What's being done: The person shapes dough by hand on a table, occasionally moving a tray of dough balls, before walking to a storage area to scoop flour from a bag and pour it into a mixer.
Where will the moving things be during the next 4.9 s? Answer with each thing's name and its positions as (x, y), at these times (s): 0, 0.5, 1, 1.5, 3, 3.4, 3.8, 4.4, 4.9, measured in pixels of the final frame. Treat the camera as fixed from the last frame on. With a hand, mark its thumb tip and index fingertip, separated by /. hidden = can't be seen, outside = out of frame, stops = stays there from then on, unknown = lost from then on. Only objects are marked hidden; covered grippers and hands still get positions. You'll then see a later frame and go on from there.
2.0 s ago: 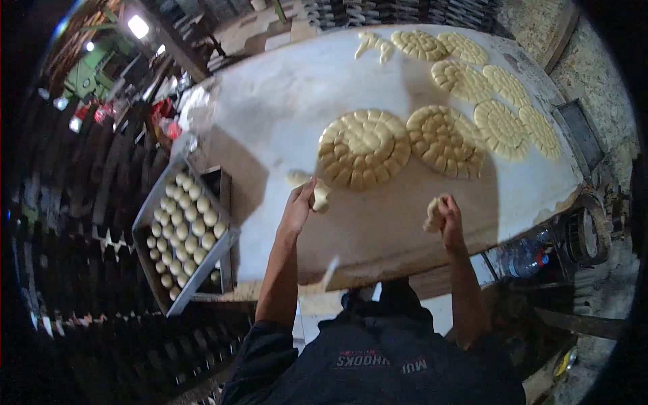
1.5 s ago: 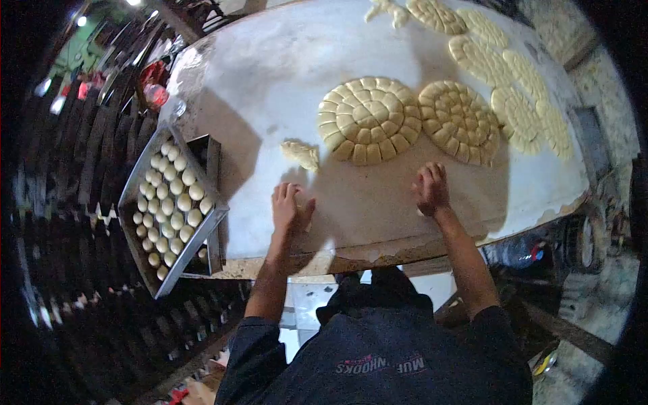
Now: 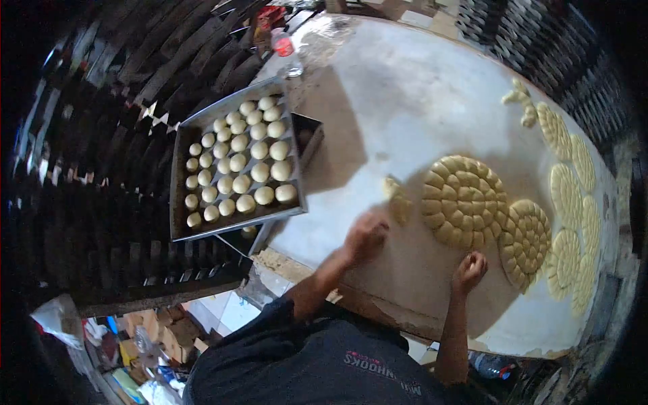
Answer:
metal tray of dough balls: (238, 162) (238, 162) (238, 162) (238, 162) (233, 163) (225, 166) (225, 166) (225, 166) hidden
small dough lump: hidden (346, 244) hidden hidden (284, 153) (192, 137) hidden hidden hidden
left hand: (381, 236)/(384, 231) (339, 250)/(346, 238) (411, 284)/(418, 275) (395, 257)/(392, 226) (193, 141)/(193, 129) (145, 200)/(138, 192) (268, 358)/(267, 352) outside outside
right hand: (469, 257)/(472, 256) (348, 238)/(350, 237) (428, 274)/(431, 279) (453, 290)/(458, 291) (279, 152)/(290, 140) (189, 141)/(188, 133) (247, 182)/(253, 181) (259, 392)/(258, 389) outside

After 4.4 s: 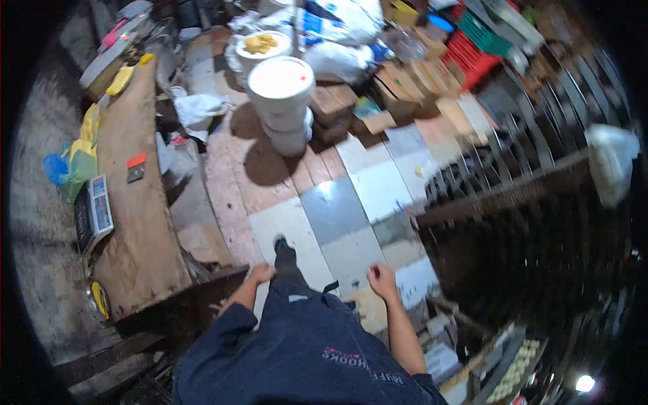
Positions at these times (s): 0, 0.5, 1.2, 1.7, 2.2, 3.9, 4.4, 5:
white woven flour sack with blue logo: hidden hidden hidden hidden hidden (244, 4) (244, 4) outside
left hand: (273, 267)/(272, 272) (198, 182)/(197, 182) (189, 139)/(191, 146) (185, 95)/(185, 100) (186, 50)/(185, 54) (195, 8)/(195, 9) (225, 12)/(226, 13) outside
right hand: (369, 272)/(372, 270) (264, 103)/(269, 116) outside outside outside outside (224, 13)/(224, 14) (226, 1)/(226, 2)

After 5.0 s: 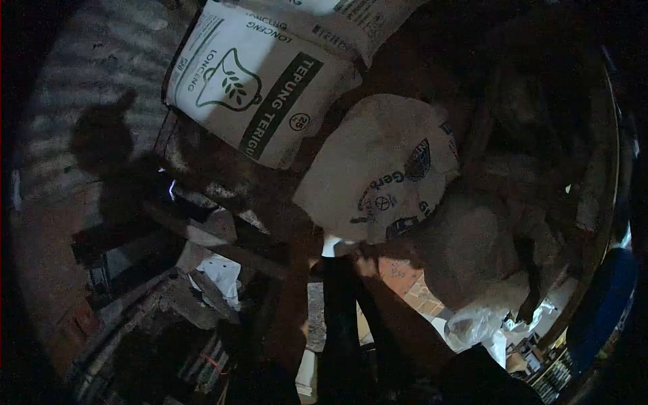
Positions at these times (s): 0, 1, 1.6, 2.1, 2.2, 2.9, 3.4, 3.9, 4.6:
white woven flour sack with blue logo: (377, 170) (412, 174) (444, 198) (539, 251) (530, 241) (513, 188) (469, 203) (484, 185) (453, 160)
left hand: (318, 225)/(310, 216) (401, 206)/(392, 185) (423, 175)/(371, 167) (531, 216)/(450, 260) (522, 198)/(451, 243) (507, 211)/(474, 227) (358, 189)/(366, 190) (380, 186)/(388, 179) (382, 190)/(378, 183)
right hand: (353, 255)/(350, 252) (419, 204)/(419, 182) (500, 182)/(501, 185) (464, 145)/(471, 139) (463, 150)/(471, 143) (435, 147)/(440, 141) (432, 161)/(437, 154) (442, 166)/(446, 160) (437, 155)/(439, 148)

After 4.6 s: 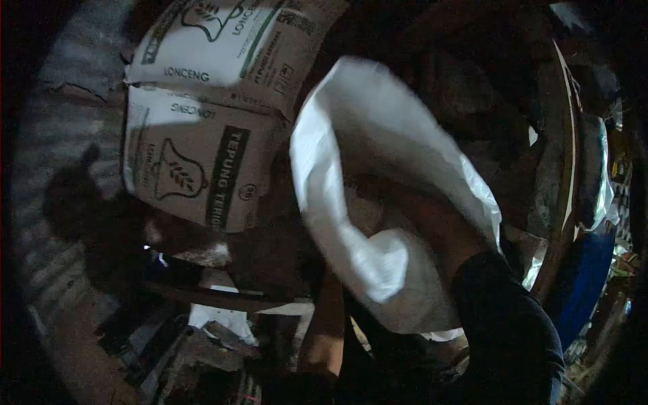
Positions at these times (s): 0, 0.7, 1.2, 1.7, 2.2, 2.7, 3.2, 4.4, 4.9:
white woven flour sack with blue logo: (390, 197) (459, 346) outside (465, 345) (491, 387) (486, 388) hidden hidden hidden
flour scoop: (362, 208) (353, 206) (385, 277) (459, 364) (485, 376) (516, 381) (503, 381) (486, 378) (499, 383)
left hand: (330, 246)/(329, 231) (384, 370)/(329, 341) (368, 383)/(310, 354) (366, 347)/(334, 318) (405, 367)/(388, 342) (451, 343)/(431, 335) (522, 328)/(514, 324) (506, 328)/(501, 327) (497, 337)/(495, 338)
right hand: (379, 186)/(381, 176) (381, 205)/(375, 197) (409, 308)/(393, 289) (474, 365)/(473, 351) (491, 376)/(488, 369) (511, 388)/(511, 383) (497, 389)/(498, 386) (483, 383)/(483, 386) (494, 388)/(495, 389)

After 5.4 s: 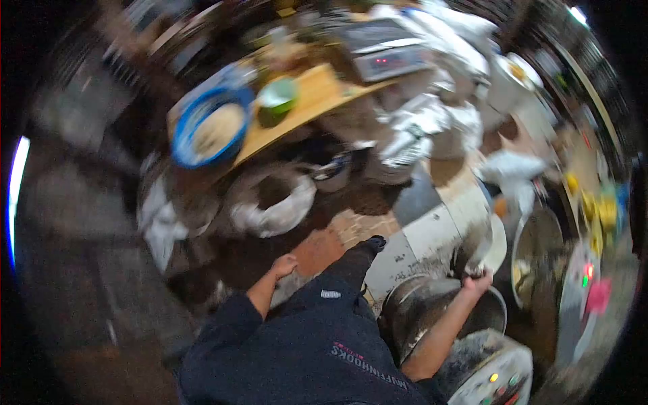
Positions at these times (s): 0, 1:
flour scoop: (484, 246) (175, 228)
left hand: (298, 263)/(296, 263) (163, 200)/(164, 197)
right hand: (487, 263)/(483, 255) (180, 224)/(183, 225)

